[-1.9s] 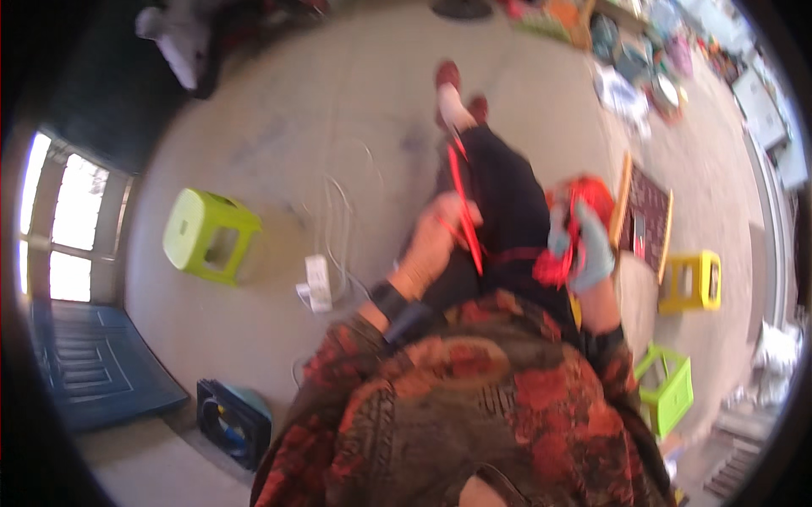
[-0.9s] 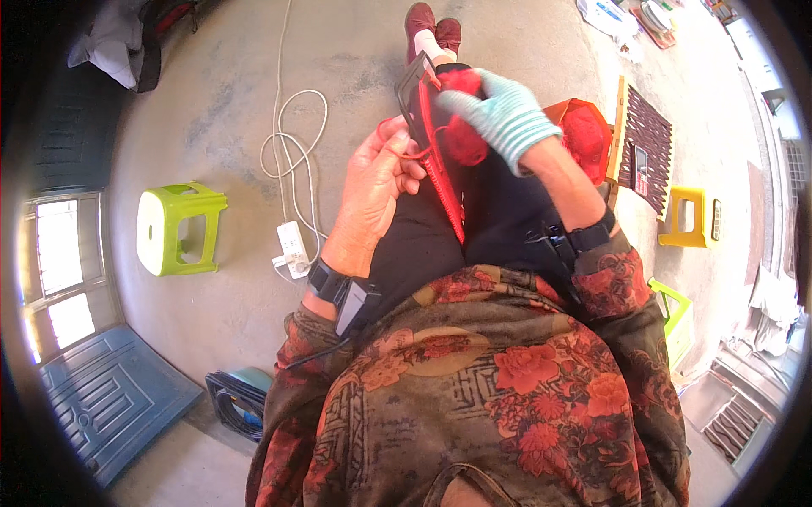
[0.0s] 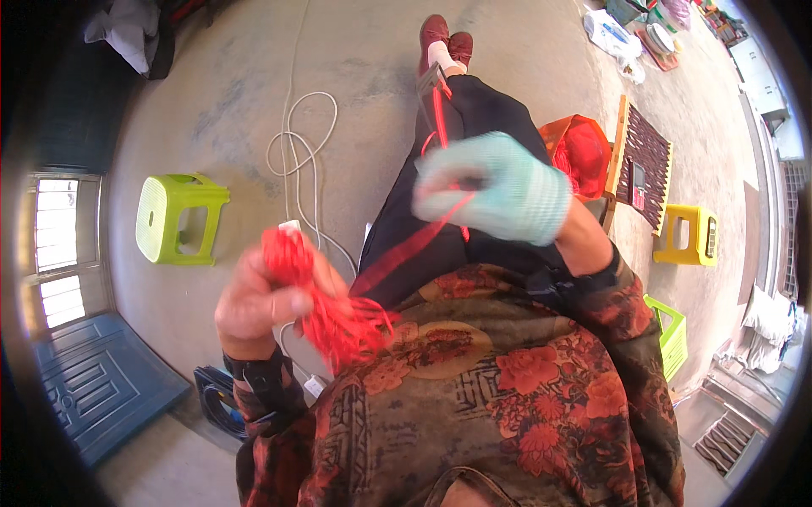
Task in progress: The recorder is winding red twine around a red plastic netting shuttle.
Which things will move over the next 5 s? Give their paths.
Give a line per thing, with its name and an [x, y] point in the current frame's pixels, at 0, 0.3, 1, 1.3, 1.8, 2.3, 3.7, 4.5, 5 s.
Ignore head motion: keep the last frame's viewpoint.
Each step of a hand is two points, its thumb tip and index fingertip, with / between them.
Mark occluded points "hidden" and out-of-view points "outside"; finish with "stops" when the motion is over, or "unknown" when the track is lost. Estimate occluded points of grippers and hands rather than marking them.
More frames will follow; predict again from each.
bundle of red twine: [317, 298] [377, 201] [344, 163] [358, 146] [576, 266] [455, 191] [283, 266] [347, 173] [391, 143]
dark frame wrapped in red twine (netting shuttle): [439, 133] [439, 133] [439, 133] [439, 133] [439, 133] [433, 147] [426, 110] [426, 110] [423, 156]
left hand: [303, 303]/[325, 268] [374, 176]/[377, 167] [330, 150]/[336, 130] [359, 158]/[363, 138] [394, 157]/[432, 175] [351, 214]/[375, 217] [252, 232]/[277, 235] [332, 191]/[329, 157] [388, 154]/[384, 129]
right hand: [431, 213]/[431, 208] [481, 272]/[467, 254] [534, 165]/[514, 112] [453, 142]/[442, 120] [649, 220]/[615, 227] [429, 192]/[437, 171] [393, 233]/[402, 209] [502, 152]/[484, 150] [428, 142]/[427, 128]

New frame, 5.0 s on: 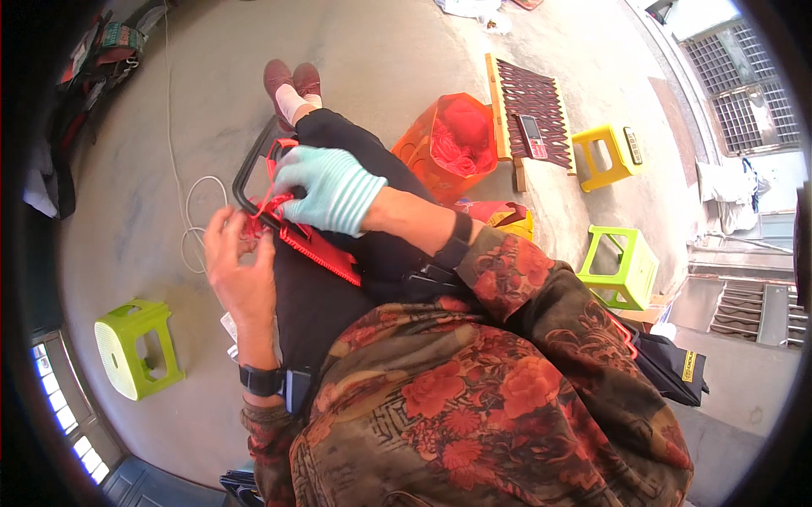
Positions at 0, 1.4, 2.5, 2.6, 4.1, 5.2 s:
bundle of red twine: [258, 222] [394, 280] [435, 139] [412, 146] [287, 265] [391, 199]
left hand: [260, 233]/[246, 212] [248, 253]/[284, 275] [258, 309]/[270, 312] [235, 269]/[243, 244] [304, 244]/[295, 238] [249, 258]/[277, 241]
right hand: [289, 206]/[283, 192] [391, 259]/[337, 226] [431, 94]/[409, 100] [386, 123]/[384, 121] [396, 322]/[384, 321] [418, 157]/[375, 148]

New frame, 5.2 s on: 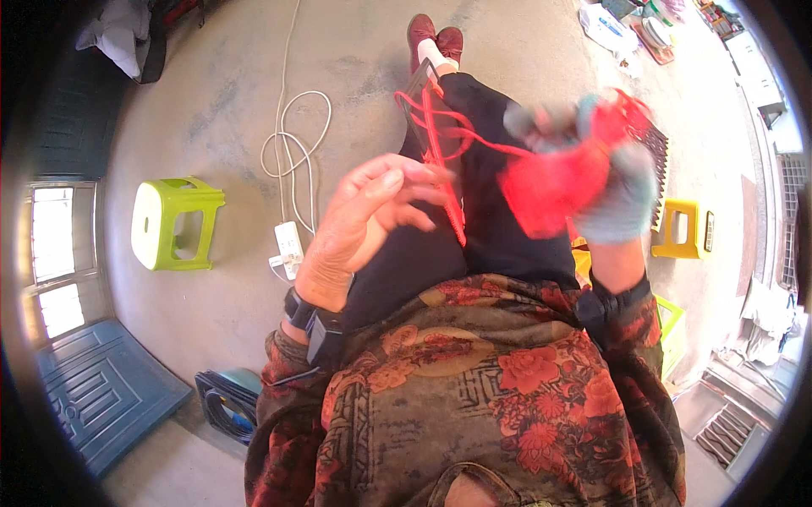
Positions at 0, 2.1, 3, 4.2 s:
bundle of red twine: [571, 171] [326, 180] [342, 135] [452, 194]
left hand: [395, 165]/[424, 164] [251, 157]/[292, 162] [349, 150]/[345, 125] [349, 220]/[368, 222]
right hand: [608, 149]/[574, 125] [421, 154]/[415, 78] [543, 120]/[522, 97] [426, 170]/[422, 174]

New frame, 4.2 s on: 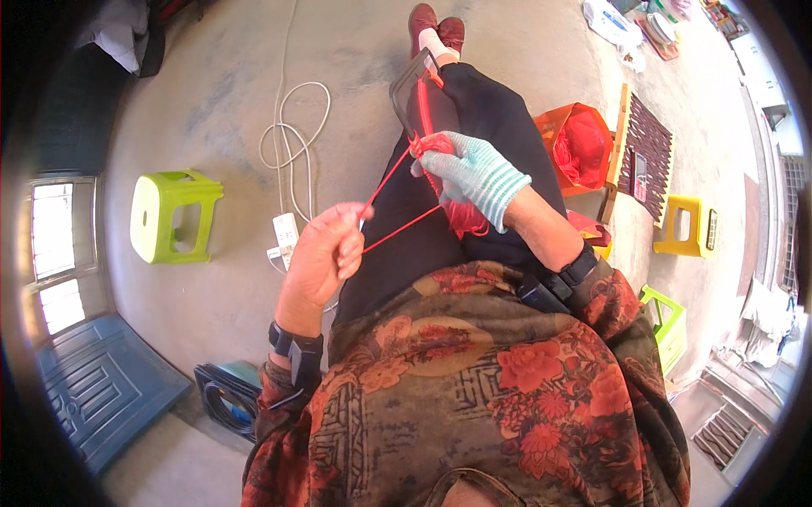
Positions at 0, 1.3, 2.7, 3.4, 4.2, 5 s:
bundle of red twine: [450, 184] [238, 229] [397, 171] [481, 95] [439, 159] [404, 124]
dark frame wrapped in red twine (netting shuttle): [425, 133] [437, 152] [437, 152] [437, 152] [429, 123] [435, 139]
left hand: [344, 210]/[363, 212] [160, 187]/[181, 197] [419, 149]/[404, 130] [388, 138]/[383, 123] [299, 267]/[319, 261] [417, 132]/[424, 123]
right hand: [424, 159]/[419, 163] [404, 122]/[406, 49] [662, 328]/[629, 314] [535, 69]/[498, 59] [422, 173]/[446, 151] [430, 124]/[433, 107]

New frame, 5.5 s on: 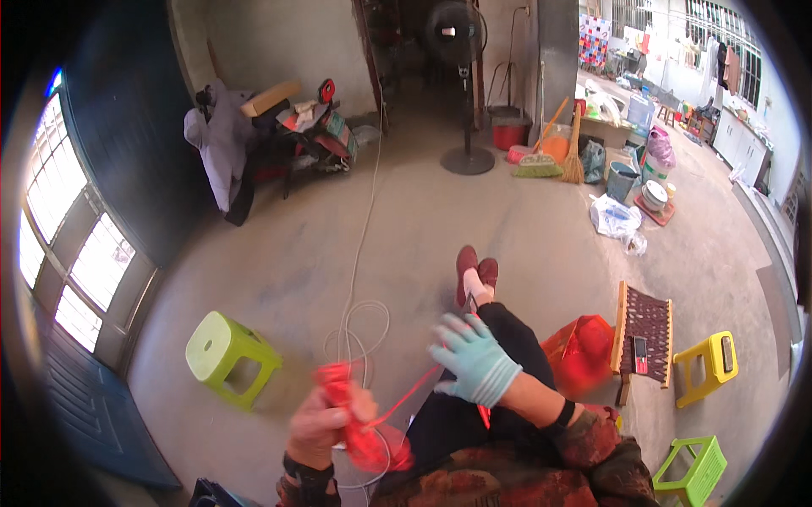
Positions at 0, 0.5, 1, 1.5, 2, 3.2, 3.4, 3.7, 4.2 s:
bundle of red twine: [355, 418] [418, 376] [402, 343] [486, 322] [503, 386] [449, 349] [425, 355] [402, 385] [286, 431]
dark frame wrapped in red twine (netting shuttle): [481, 399] [481, 399] [481, 399] [481, 399] [481, 399] [464, 354] [468, 368] stops
left hand: [344, 399]/[358, 401] [440, 372]/[436, 364] [408, 343]/[412, 330] [436, 347]/[435, 335] [382, 384]/[408, 384] [455, 354]/[460, 345] [410, 349]/[418, 349] [412, 375]/[408, 377] [287, 410]/[302, 411]
right hand: [442, 383]/[437, 349] [521, 391]/[509, 389] [546, 304]/[538, 305] [506, 308]/[498, 305] [476, 372]/[482, 365] [464, 343]/[469, 329] [480, 346]/[497, 312] [435, 383]/[430, 324] [429, 377]/[419, 354]

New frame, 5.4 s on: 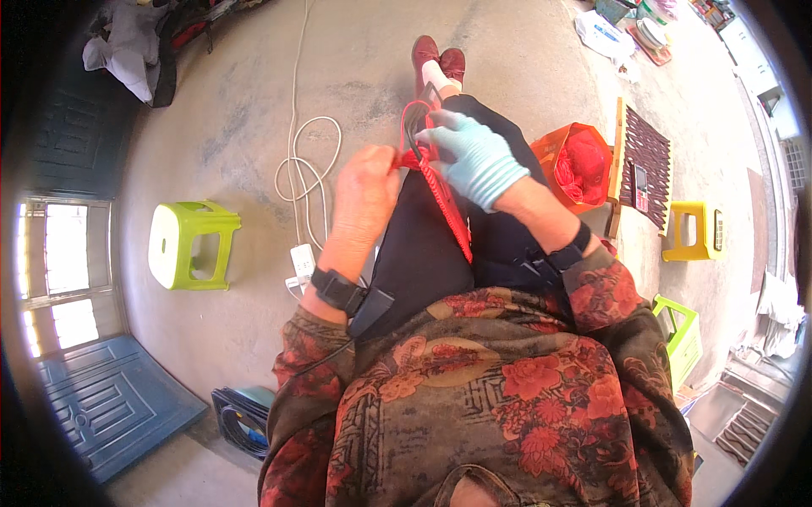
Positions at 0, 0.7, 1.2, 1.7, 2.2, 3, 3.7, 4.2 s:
bundle of red twine: [403, 161] [504, 204] [477, 203] [456, 216] [449, 214] [454, 150] [264, 203] [382, 203]
dark frame wrapped in red twine (netting shuttle): [439, 177] [445, 173] [432, 173] [426, 173] [421, 170] [443, 184] [452, 193] [452, 193]
left hand: [390, 171]/[396, 147] [327, 202]/[363, 197] [344, 231]/[352, 228] [404, 164]/[411, 161] [420, 191]/[414, 193] [402, 159]/[408, 140] [200, 178]/[223, 197] [400, 187]/[390, 172]
right hand: [434, 159]/[428, 139] [476, 160]/[469, 167] [443, 209]/[465, 173] [434, 236]/[455, 199] [436, 245]/[458, 211] [454, 124]/[456, 107] [417, 154]/[425, 98] [524, 234]/[502, 223]

